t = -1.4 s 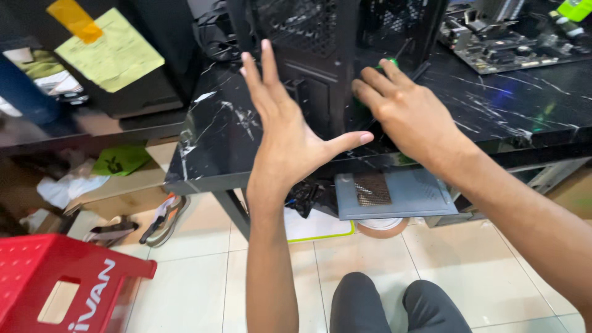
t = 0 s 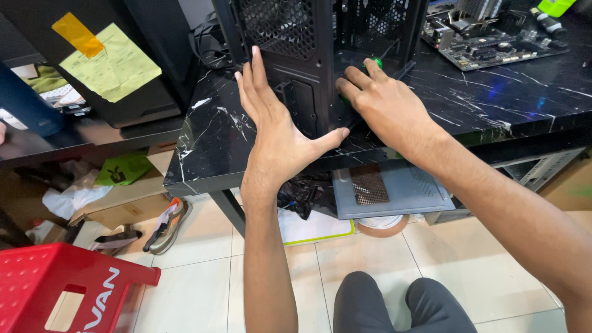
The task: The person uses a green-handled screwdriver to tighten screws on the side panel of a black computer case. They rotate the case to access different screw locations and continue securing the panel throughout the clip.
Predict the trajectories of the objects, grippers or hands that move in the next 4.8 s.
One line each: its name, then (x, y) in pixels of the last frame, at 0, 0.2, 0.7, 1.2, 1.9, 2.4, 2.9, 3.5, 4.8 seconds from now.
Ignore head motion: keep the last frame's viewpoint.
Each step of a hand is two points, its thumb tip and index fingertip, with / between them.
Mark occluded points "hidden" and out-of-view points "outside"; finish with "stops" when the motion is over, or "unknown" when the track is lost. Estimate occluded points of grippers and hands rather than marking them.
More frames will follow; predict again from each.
green-handled screwdriver: (375, 65) (375, 64) (375, 57) (369, 56) (368, 56) (367, 55) hidden hidden hidden
right hand: (368, 102)/(344, 86) (368, 103)/(344, 86) (354, 93)/(341, 89) (358, 99)/(342, 100) (357, 93)/(334, 98) (356, 95)/(359, 97) (361, 95)/(339, 96) (358, 100)/(340, 100) (370, 86)/(344, 87)

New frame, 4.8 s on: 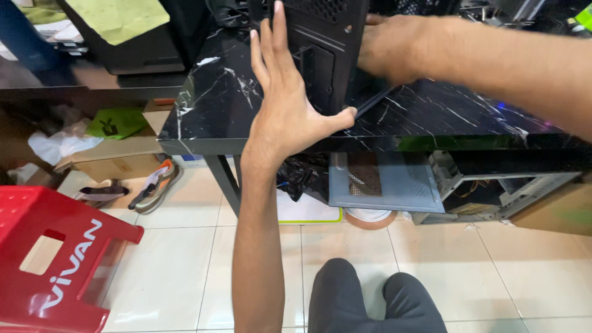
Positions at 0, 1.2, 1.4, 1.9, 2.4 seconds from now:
right hand: (390, 70)/(362, 67) (391, 68)/(363, 70) (375, 61)/(357, 58) (375, 68)/(362, 68) (377, 73)/(357, 72)

